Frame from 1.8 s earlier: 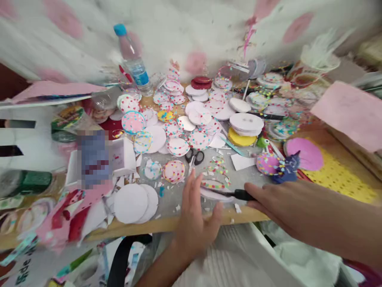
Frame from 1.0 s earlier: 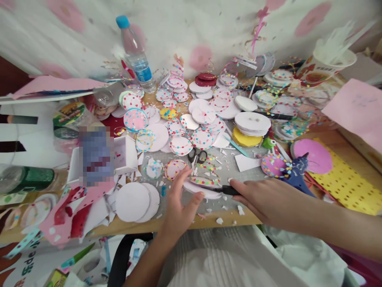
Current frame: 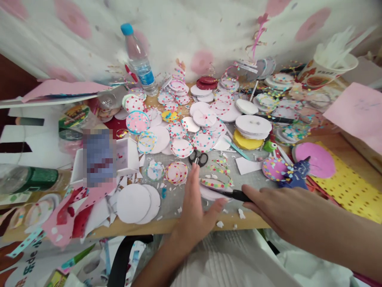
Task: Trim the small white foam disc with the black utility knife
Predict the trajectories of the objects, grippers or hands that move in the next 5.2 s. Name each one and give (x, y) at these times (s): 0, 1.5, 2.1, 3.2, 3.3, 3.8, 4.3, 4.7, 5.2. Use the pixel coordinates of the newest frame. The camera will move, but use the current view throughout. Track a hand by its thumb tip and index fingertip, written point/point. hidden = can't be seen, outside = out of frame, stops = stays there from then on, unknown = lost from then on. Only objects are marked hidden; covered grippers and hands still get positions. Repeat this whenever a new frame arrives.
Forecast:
black utility knife: (240, 195) hidden (237, 187) (265, 189) (258, 184) (254, 180) (256, 188) (255, 179) (249, 179)
large white foam disc: (211, 194) (218, 191) (211, 186) (213, 194) (216, 196) (211, 202) (166, 163) (189, 105) (187, 107)
small white foam disc with colorful beaded wire: (214, 183) (220, 180) (216, 176) (216, 183) (218, 186) (229, 187) (234, 186) (233, 183) (227, 183)
left hand: (222, 200)/(202, 168) (235, 199)/(208, 161) (216, 184)/(201, 157) (214, 198)/(202, 172) (220, 206)/(205, 174) (222, 227)/(203, 187) (174, 197)/(167, 165) (200, 115)/(195, 103) (200, 169)/(199, 171)

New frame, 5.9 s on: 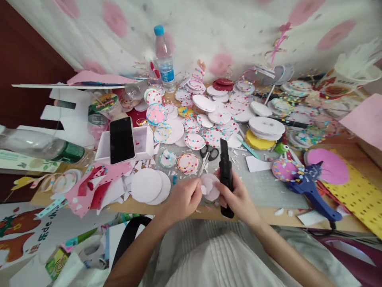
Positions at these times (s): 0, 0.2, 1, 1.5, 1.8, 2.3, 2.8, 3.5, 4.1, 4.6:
black utility knife: (226, 175) (226, 176) (227, 177) (225, 179) (229, 179) (225, 180) (231, 175) (223, 180) (222, 182) (221, 183)
small white foam disc with colorful beaded wire: (209, 187) (210, 187) (213, 189) (212, 192) (213, 188) (210, 192) (212, 181) (213, 192) (212, 196) (212, 196)
left hand: (201, 185)/(200, 197) (205, 187)/(201, 196) (206, 190)/(202, 199) (210, 189)/(205, 198) (204, 184)/(202, 195) (206, 182)/(198, 196) (198, 178)/(197, 190) (216, 200)/(203, 197) (204, 194)/(200, 202) (208, 194)/(198, 200)
right hand: (213, 181)/(215, 176) (214, 180)/(217, 176) (214, 179)/(216, 176) (213, 182)/(215, 177) (218, 180)/(219, 177) (212, 188)/(215, 180) (219, 180)/(221, 175) (214, 180)/(213, 179) (211, 184)/(210, 182) (210, 184)/(209, 182)

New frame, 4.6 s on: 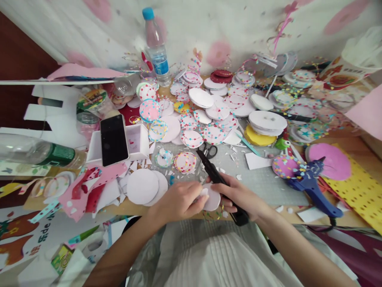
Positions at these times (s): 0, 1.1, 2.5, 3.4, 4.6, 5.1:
black utility knife: (220, 183) (219, 187) (212, 200) (235, 178) (226, 178) (224, 179)
small white foam disc with colorful beaded wire: (211, 198) (210, 202) (205, 220) (215, 185) (209, 189) (211, 192)
left hand: (206, 196)/(196, 202) (200, 203)/(195, 204) (192, 215)/(186, 222) (173, 184)/(187, 167) (203, 185)/(199, 196) (211, 191)/(202, 196)
right hand: (208, 186)/(207, 182) (208, 191)/(207, 186) (202, 210)/(201, 200) (223, 179)/(222, 175) (215, 185)/(216, 179) (216, 187)/(214, 180)

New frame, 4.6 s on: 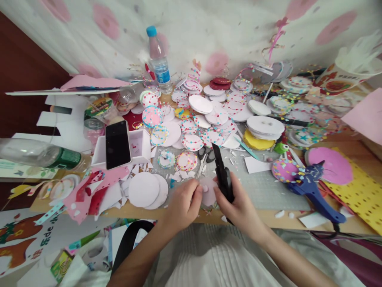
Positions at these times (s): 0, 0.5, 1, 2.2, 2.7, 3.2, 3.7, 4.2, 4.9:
black utility knife: (224, 181) (223, 183) (222, 184) (222, 184) (218, 185) (221, 182) (220, 185) (226, 189) (232, 213)
small white foam disc with colorful beaded wire: (208, 192) (210, 195) (210, 199) (209, 199) (206, 200) (209, 199) (213, 204) (210, 190) (204, 188)
left hand: (202, 188)/(199, 199) (210, 194)/(201, 198) (209, 198)/(212, 197) (206, 197)/(208, 196) (206, 195)/(199, 205) (205, 200)/(200, 206) (206, 206)/(204, 202) (215, 201)/(205, 178) (208, 197)/(203, 178)
right hand: (214, 188)/(215, 182) (215, 190)/(214, 183) (211, 187)/(211, 185) (210, 186)/(212, 183) (209, 190)/(210, 187) (211, 186)/(212, 183) (209, 190)/(212, 185) (219, 189)/(218, 187) (234, 221)/(223, 198)

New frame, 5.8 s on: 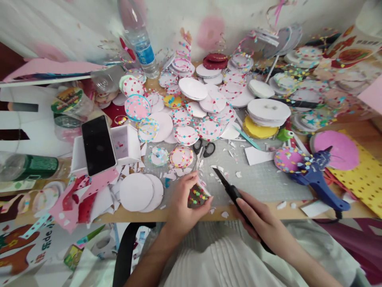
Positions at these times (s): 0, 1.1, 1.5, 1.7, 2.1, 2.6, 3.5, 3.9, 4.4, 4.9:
black utility knife: (238, 201) (230, 210) (227, 209) (226, 209) (226, 208) (228, 209) (228, 205) (225, 200) (242, 191) (226, 191)
small white foam disc with colorful beaded wire: (202, 190) (200, 190) (200, 191) (200, 191) (200, 190) (200, 190) (200, 190) (200, 190) (198, 194) (205, 205)
left hand: (208, 198)/(200, 179) (203, 204)/(193, 185) (202, 205)/(192, 186) (202, 205)/(191, 185) (202, 204)/(191, 186) (203, 204)/(191, 186) (202, 204)/(190, 185) (202, 204)/(190, 186) (196, 199)/(190, 185) (208, 216)/(203, 185)
right hand: (235, 203)/(226, 197) (230, 216)/(217, 193) (229, 216)/(216, 194) (229, 216)/(216, 193) (230, 216)/(217, 194) (231, 215)/(218, 193) (228, 211)/(215, 193) (231, 210)/(219, 187) (229, 196)/(227, 190) (210, 203)/(213, 196)

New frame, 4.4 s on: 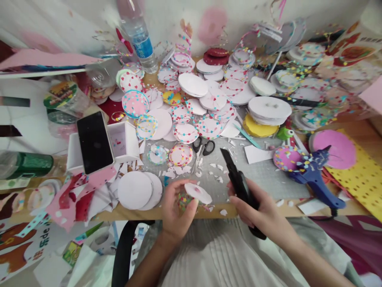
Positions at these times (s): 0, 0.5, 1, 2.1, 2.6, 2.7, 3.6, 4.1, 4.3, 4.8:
black utility knife: (241, 190) (225, 191) (231, 190) (229, 183) (247, 211) (242, 210) (233, 204) (231, 203) (229, 201) (226, 193)
small white foam disc with colorful beaded wire: (198, 193) (205, 204) (208, 212) (211, 188) (201, 183) (201, 183) (202, 184) (202, 184) (202, 183) (200, 181)
left hand: (196, 197)/(189, 184) (207, 214)/(202, 184) (207, 220)/(209, 192) (217, 205)/(212, 173) (204, 192)/(197, 171) (204, 192)/(197, 170) stops
right hand: (229, 195)/(227, 188) (210, 202)/(213, 194) (219, 195)/(219, 186) (217, 184)/(217, 182) (242, 211)/(230, 194) (240, 214)/(227, 194) (234, 210)/(232, 211) (231, 208)/(230, 208) (231, 206)/(229, 205) (228, 198)/(227, 198)

